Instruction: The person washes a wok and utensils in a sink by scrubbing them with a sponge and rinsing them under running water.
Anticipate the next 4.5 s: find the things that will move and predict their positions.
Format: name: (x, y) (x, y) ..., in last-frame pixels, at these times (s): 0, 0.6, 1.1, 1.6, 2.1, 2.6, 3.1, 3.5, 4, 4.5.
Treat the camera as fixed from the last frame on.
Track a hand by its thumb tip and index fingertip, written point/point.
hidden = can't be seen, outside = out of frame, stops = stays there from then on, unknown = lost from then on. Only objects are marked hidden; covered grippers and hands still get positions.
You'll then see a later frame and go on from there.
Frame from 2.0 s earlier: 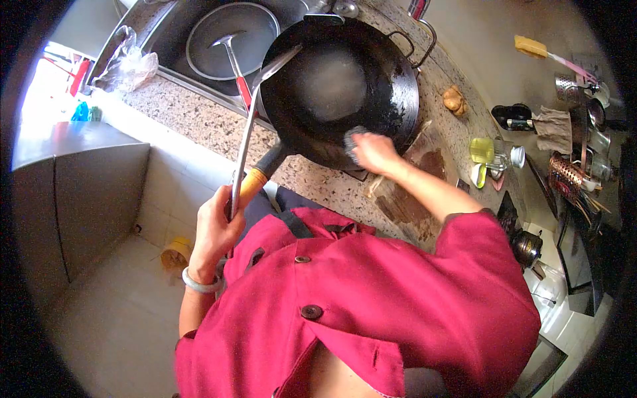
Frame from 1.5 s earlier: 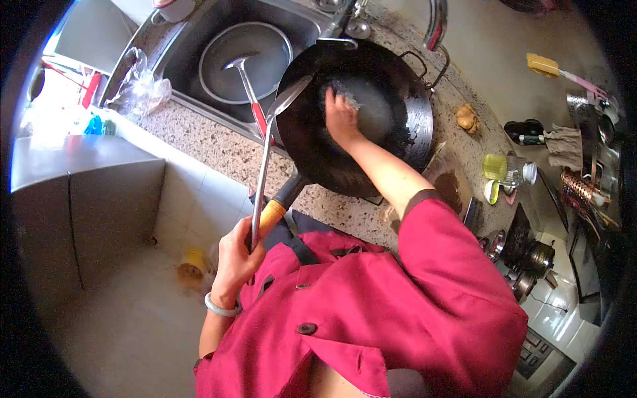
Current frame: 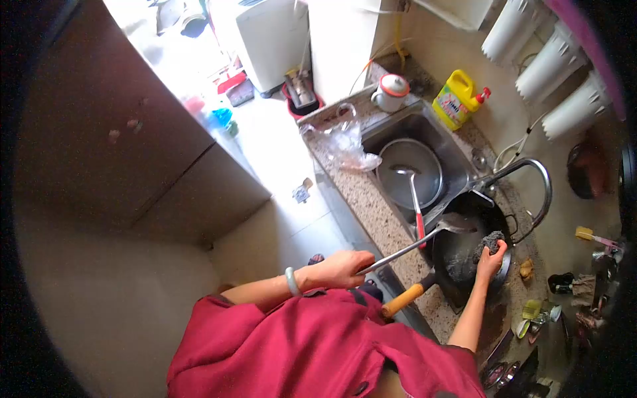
black wok with wooden handle: (470, 254) (470, 254) (470, 254) (470, 254) (470, 254) (465, 252) (463, 256) (477, 272) (501, 284) (467, 264)
steel wool scrubber: (491, 244) (487, 237) (472, 167) (389, 57) hidden hidden hidden hidden hidden hidden
long steel perforated skimmer: (420, 242) (394, 188) (404, 133) (348, 72) (362, 71) (422, 139) (443, 183) (438, 185) (443, 183) (458, 209)
left hand: (361, 277)/(370, 269) (324, 225)/(333, 224) (334, 146)/(346, 144) (295, 97)/(306, 94) (311, 89)/(320, 88) (362, 130)/(369, 134) (389, 189)/(397, 191) (381, 186)/(391, 189) (389, 175)/(398, 179) (404, 215)/(410, 216)
right hand: (483, 250)/(492, 242) (478, 247)/(489, 242) (467, 173)/(477, 165) (400, 60)/(394, 53) (417, 87)/(420, 82) (435, 273)/(420, 281) (446, 289)/(441, 288) (468, 297)/(463, 300) (472, 305)/(468, 312) (454, 310)/(449, 304)

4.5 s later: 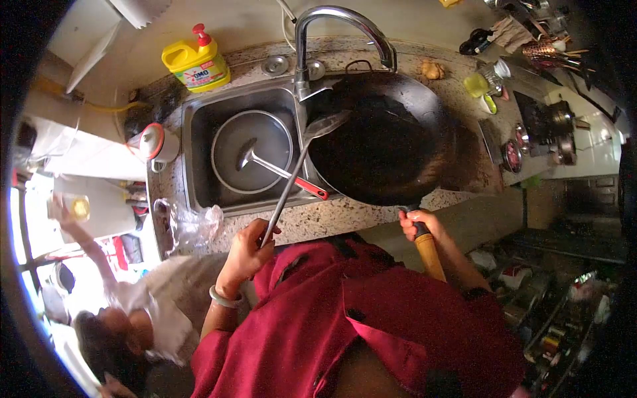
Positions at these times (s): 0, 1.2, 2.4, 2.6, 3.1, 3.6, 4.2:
black wok with wooden handle: (378, 139) (367, 132) stops
long steel perforated skimmer: (299, 164) (362, 190) (368, 184) (365, 174) (378, 167) (363, 188) (368, 198)
steel ladle with red handle: (282, 172) (282, 172) (282, 172) (282, 172) (282, 172) (282, 172) (271, 155)
left hand: (270, 245)/(275, 235) (362, 220)/(367, 223) (377, 201)/(380, 211) (373, 200)/(376, 201) (382, 196)/(383, 202) (366, 220)/(355, 216) (366, 233)/(358, 230)
right hand: (411, 214)/(401, 214) (337, 102)/(338, 84) (328, 100)/(324, 94) (368, 98)/(364, 99) (378, 120)/(372, 122) (333, 158)/(332, 156) (283, 167)/(280, 163)

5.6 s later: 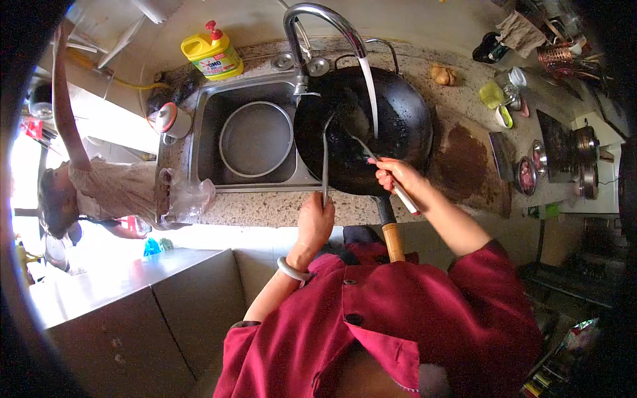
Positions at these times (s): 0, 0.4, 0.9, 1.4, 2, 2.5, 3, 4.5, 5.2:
long steel perforated skimmer: (325, 154) (373, 143) (376, 148) (378, 167) (382, 136) (411, 133) (406, 116) (397, 141) (402, 137)
steel ladle with red handle: (374, 159) (379, 161) (385, 153) (387, 177) (364, 155) (395, 149) (384, 139) hidden (586, 55)
left hand: (329, 202)/(324, 200) (372, 178)/(363, 173) (312, 119)/(309, 121) (356, 118)/(353, 133) (387, 147)/(383, 152) (376, 195)/(371, 172) (366, 162)/(354, 161) (385, 199)/(377, 211) (391, 192)/(382, 202)
right hand: (379, 162)/(371, 160) (377, 141)/(365, 139) (379, 140)/(369, 141) (378, 172)/(369, 160) (395, 147)/(397, 154) (424, 112)/(416, 116) (412, 114)/(403, 121) unknown

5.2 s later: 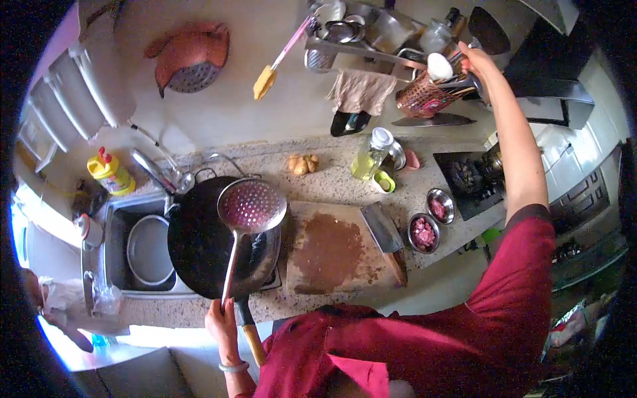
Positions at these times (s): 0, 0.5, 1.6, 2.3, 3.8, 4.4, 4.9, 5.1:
long steel perforated skimmer: (235, 249) (227, 241) (387, 225) (353, 142) (351, 131) (352, 135) (355, 132) (353, 137)
steel ladle with red handle: (460, 66) (459, 84) (459, 84) (459, 84) (459, 84) (459, 84) (459, 84) hidden
left hand: (230, 301)/(226, 309) (238, 301)/(239, 308) (285, 286)/(299, 294) (268, 306)/(276, 307) (264, 292)/(273, 295) (260, 288)/(269, 290) (258, 292)/(266, 293) (257, 297)/(264, 299)
right hand: (457, 42)/(456, 54) (505, 65)/(502, 54) (387, 205)/(383, 214) (377, 119)/(369, 123) (393, 89)/(386, 79) (389, 93)/(383, 86) stops

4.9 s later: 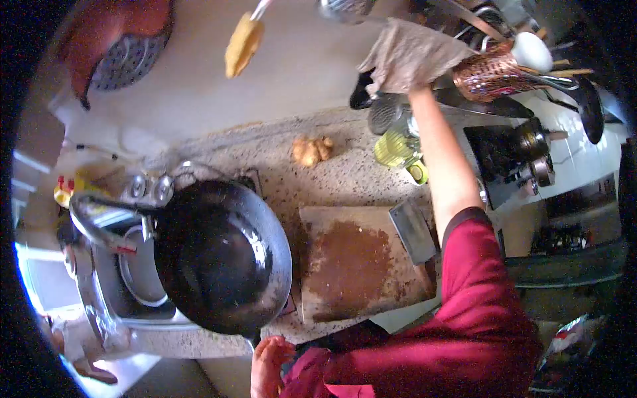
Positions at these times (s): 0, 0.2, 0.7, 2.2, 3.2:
black wok with wooden handle: (222, 258) (222, 258) (223, 259) (204, 279) (202, 278)
left hand: (272, 342)/(282, 340) (272, 348)/(280, 348) (271, 374)/(262, 367) (218, 389)/(218, 383) (218, 389)/(219, 381)
right hand: (434, 62)/(425, 52) (428, 56)/(419, 48) (314, 199)/(310, 183) (212, 234)/(201, 229) (168, 247)/(172, 251)

